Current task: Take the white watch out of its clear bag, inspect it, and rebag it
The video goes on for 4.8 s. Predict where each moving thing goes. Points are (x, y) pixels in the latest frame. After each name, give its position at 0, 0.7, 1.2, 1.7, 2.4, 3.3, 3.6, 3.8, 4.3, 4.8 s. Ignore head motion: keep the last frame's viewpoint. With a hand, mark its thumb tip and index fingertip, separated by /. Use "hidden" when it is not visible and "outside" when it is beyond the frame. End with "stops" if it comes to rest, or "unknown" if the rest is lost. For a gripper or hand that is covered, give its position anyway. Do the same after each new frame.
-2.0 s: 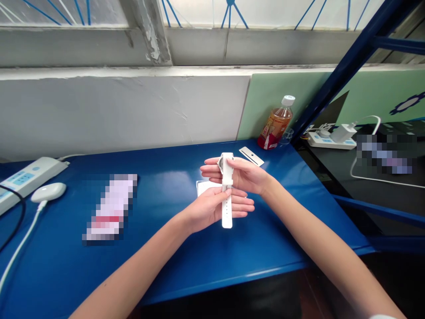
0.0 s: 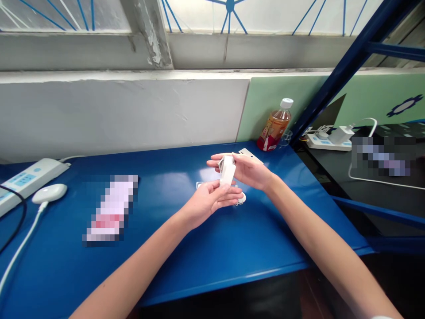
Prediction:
white watch: (227, 171) (229, 176) (228, 176) (223, 173) (237, 175) (229, 183) (229, 183) (228, 184) stops
clear plastic bag with white card: (203, 186) (203, 186) (203, 186) (203, 186) (225, 192) (219, 188) stops
left hand: (233, 185)/(238, 186) (236, 186)/(243, 194) (234, 184)/(240, 192) (226, 177)/(231, 188) (225, 200)/(224, 180) (219, 197)/(219, 180) stops
right hand: (231, 155)/(215, 159) (242, 140)/(212, 160) (249, 136)/(213, 158) (227, 159)/(214, 160) (244, 168)/(239, 166) (235, 181)/(234, 182) (239, 185)/(233, 182) (241, 188)/(232, 188) (232, 188)/(226, 187) (238, 189)/(231, 192)

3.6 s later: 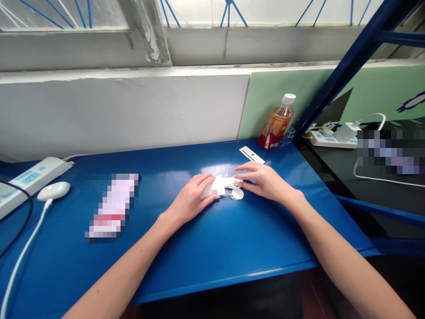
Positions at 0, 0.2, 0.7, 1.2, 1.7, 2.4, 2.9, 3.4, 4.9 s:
right hand: (239, 183)/(232, 181) (240, 187)/(232, 187) (231, 187)/(226, 186) (237, 188)/(231, 190) (240, 189)/(228, 165) (241, 181)/(231, 170) (233, 186)/(223, 182) (228, 196)/(220, 185) (222, 199)/(219, 184)

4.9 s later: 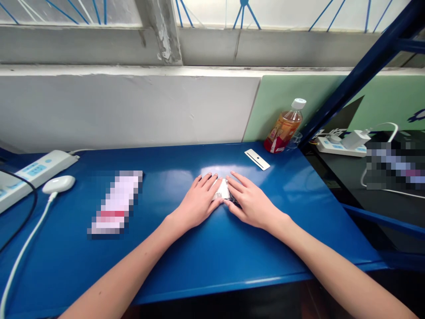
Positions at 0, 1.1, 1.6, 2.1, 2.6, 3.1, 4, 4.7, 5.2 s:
clear plastic bag with white card: (222, 191) (230, 193) (234, 198) stops
left hand: (222, 198)/(223, 180) (215, 191)/(225, 177) (222, 195)/(222, 175) (226, 203)/(228, 190) (228, 210)/(228, 179) (227, 212)/(227, 180) (228, 216)/(225, 179) stops
right hand: (227, 202)/(224, 185) (245, 182)/(244, 180) (238, 178)/(236, 178) (239, 182)/(233, 176) (240, 205)/(233, 177) (242, 216)/(235, 175) (242, 217)/(237, 175) stops

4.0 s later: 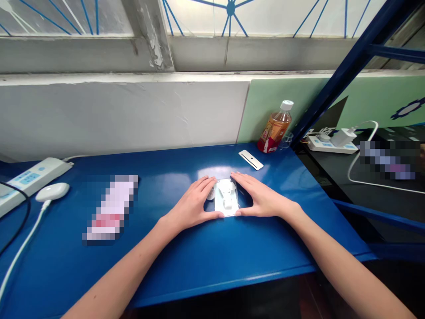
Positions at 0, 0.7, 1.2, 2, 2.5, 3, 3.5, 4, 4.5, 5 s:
left hand: (223, 217)/(219, 180) (223, 217)/(219, 181) (223, 217)/(219, 179) (223, 217)/(217, 181) (218, 207)/(216, 177) (218, 207)/(214, 182) (216, 208)/(214, 181) stops
right hand: (237, 217)/(231, 176) (237, 216)/(231, 175) (237, 216)/(232, 174) (237, 216)/(230, 175) (236, 200)/(231, 180) (240, 195)/(233, 173) (238, 206)/(231, 177) stops

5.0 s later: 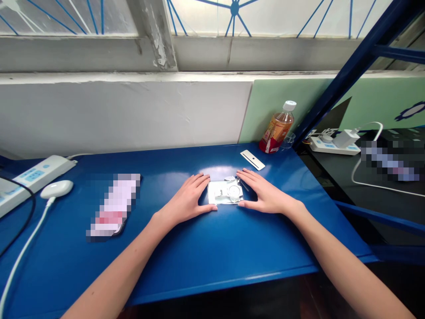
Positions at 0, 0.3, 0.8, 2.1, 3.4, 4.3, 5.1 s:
right hand: (240, 207)/(236, 174) (240, 207)/(236, 174) (241, 207)/(235, 175) (242, 186)/(240, 181) (241, 212)/(233, 177) (243, 210)/(235, 175) (243, 215)/(235, 180)

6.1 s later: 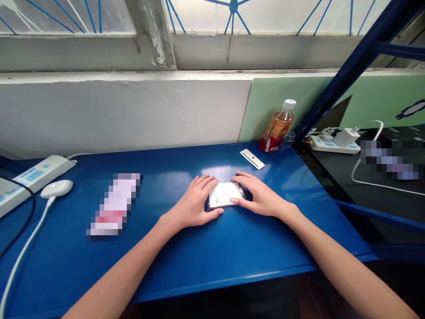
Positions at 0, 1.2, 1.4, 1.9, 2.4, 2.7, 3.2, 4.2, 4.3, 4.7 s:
white watch: hidden hidden hidden hidden hidden hidden (241, 188) (256, 182) (257, 181) (277, 181)
right hand: (234, 203)/(230, 181) (242, 191)/(228, 182) (242, 191)/(227, 182) (246, 189)/(237, 189) (240, 201)/(233, 189) (238, 197)/(232, 190) (250, 192)/(243, 189) (255, 186)/(254, 180) (254, 184)/(257, 181) (277, 157)/(272, 178)

